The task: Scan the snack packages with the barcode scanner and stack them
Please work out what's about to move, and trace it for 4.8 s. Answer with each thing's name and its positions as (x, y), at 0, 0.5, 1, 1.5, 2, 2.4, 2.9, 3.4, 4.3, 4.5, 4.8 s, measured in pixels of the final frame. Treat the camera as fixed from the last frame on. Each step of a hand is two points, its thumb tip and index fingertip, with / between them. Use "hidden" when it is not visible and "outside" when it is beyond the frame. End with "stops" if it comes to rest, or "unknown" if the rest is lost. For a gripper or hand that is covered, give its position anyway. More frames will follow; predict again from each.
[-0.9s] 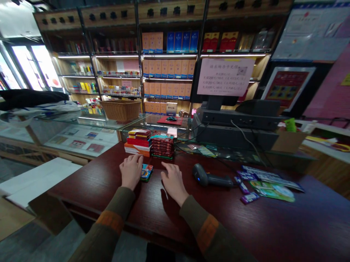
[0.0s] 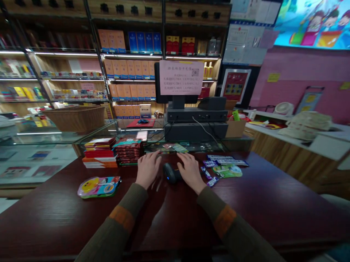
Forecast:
green panda snack package: (228, 171) (228, 171) (221, 170) (228, 170) (229, 169) (230, 163) (222, 158) (199, 153) (166, 153) (165, 154) (163, 155)
left hand: (160, 158)/(160, 152) (189, 159)/(189, 152) (214, 167)/(213, 161) (226, 175)/(218, 169) (223, 176)/(219, 171) (227, 174)/(220, 160) (216, 167)/(215, 152) (191, 161)/(193, 147) (157, 156)/(154, 143) (156, 159)/(153, 144) (153, 160)/(150, 144)
right hand: (179, 163)/(176, 154) (209, 162)/(206, 154) (227, 166)/(225, 159) (236, 168)/(236, 165) (232, 170)/(235, 161) (235, 165)/(244, 155) (226, 160)/(233, 150) (209, 160)/(210, 149) (179, 153)/(177, 150) (176, 152)/(175, 149) (175, 151)/(174, 149)

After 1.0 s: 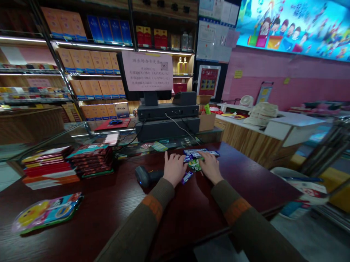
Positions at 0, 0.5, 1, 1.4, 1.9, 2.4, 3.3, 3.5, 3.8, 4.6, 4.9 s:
green panda snack package: (197, 164) (202, 163) (203, 161) (203, 156) (196, 153) (173, 151) (137, 156) stops
left hand: (187, 163)/(186, 157) (199, 168)/(193, 164) (197, 170)/(194, 165) (200, 168)/(193, 155) (189, 163)/(188, 147) (164, 161)/(165, 145) (125, 161)/(120, 148) (125, 165)/(119, 149) (122, 166)/(115, 149) (123, 168)/(118, 151) (124, 168)/(117, 152)
right hand: (201, 159)/(199, 153) (209, 160)/(209, 157) (205, 163)/(208, 153) (207, 157)/(214, 147) (198, 154)/(204, 144) (182, 157)/(182, 145) (150, 154)/(148, 151) (147, 153)/(147, 151) stops

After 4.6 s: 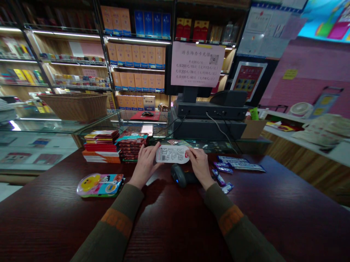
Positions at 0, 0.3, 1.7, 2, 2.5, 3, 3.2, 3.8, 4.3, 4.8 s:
green panda snack package: (172, 154) (171, 152) (166, 153) (167, 153) (167, 154) (167, 152) (166, 153) (171, 155) (174, 156) (179, 151)
black handheld barcode scanner: (183, 176) (183, 176) (185, 175) (182, 179) (180, 183) (185, 180) (185, 181) (192, 183) stops
left hand: (161, 161)/(160, 143) (161, 161)/(158, 144) (158, 162)/(154, 147) (159, 162)/(155, 147) (158, 162)/(155, 147) (157, 162)/(154, 147) (157, 162)/(154, 147) (162, 163)/(158, 148) (162, 164)/(161, 147) (166, 163)/(164, 146)
right hand: (188, 150)/(184, 148) (188, 151)/(185, 146) (188, 183)/(186, 170) (185, 188)/(183, 173) (183, 191)/(180, 176) (188, 187)/(185, 173) (188, 188)/(185, 174) (189, 157)/(187, 151) (189, 157)/(190, 157) (195, 154)/(194, 154)

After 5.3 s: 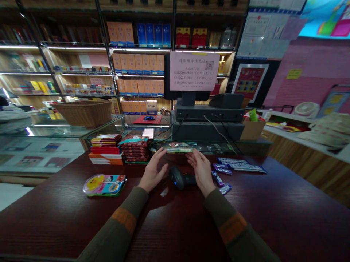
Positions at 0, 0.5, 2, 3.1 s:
green panda snack package: (179, 150) (183, 152) (175, 174) (173, 153)
left hand: (166, 165)/(166, 151) (170, 170)/(174, 158) (168, 159)/(161, 153) (159, 154)/(154, 143)
right hand: (194, 151)/(192, 150) (196, 153)/(199, 150) (182, 158)/(181, 156) (181, 164)/(185, 149)

